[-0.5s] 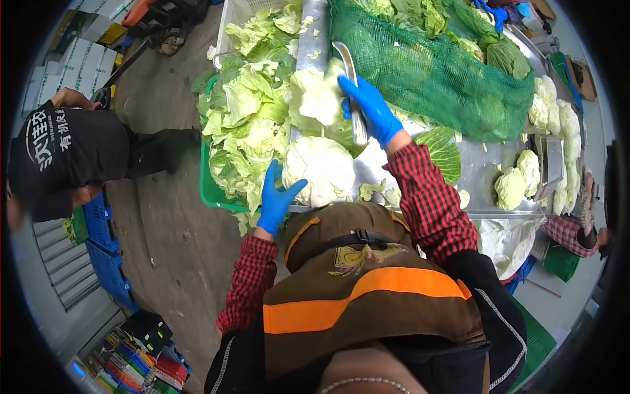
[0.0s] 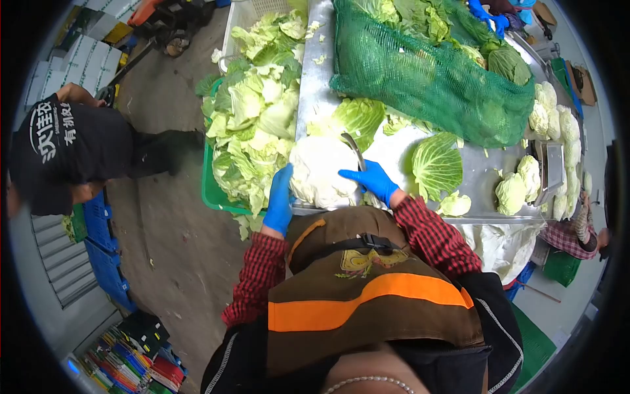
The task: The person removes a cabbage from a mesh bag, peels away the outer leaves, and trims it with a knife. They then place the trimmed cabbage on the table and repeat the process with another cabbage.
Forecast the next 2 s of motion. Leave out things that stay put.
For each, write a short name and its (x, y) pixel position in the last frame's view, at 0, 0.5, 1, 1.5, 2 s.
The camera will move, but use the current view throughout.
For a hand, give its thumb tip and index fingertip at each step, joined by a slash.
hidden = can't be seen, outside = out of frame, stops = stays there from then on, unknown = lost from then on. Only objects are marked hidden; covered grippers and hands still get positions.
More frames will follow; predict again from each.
pale cabbage head: (323, 171) (304, 195) (314, 204) (329, 217) (319, 184)
curved knife: (358, 160) (375, 167) (380, 175) (406, 121) (369, 167)
small whitish cabbage leaf: hidden hidden (337, 179) (350, 134) hidden
left hand: (287, 167)/(292, 165) (273, 162)/(309, 153) (275, 164)/(316, 160) (323, 175)/(349, 158) (307, 164)/(320, 148)
right hand: (341, 173)/(348, 175) (356, 173)/(352, 167) (359, 201)/(354, 166) (369, 136)/(373, 141) (356, 167)/(355, 161)

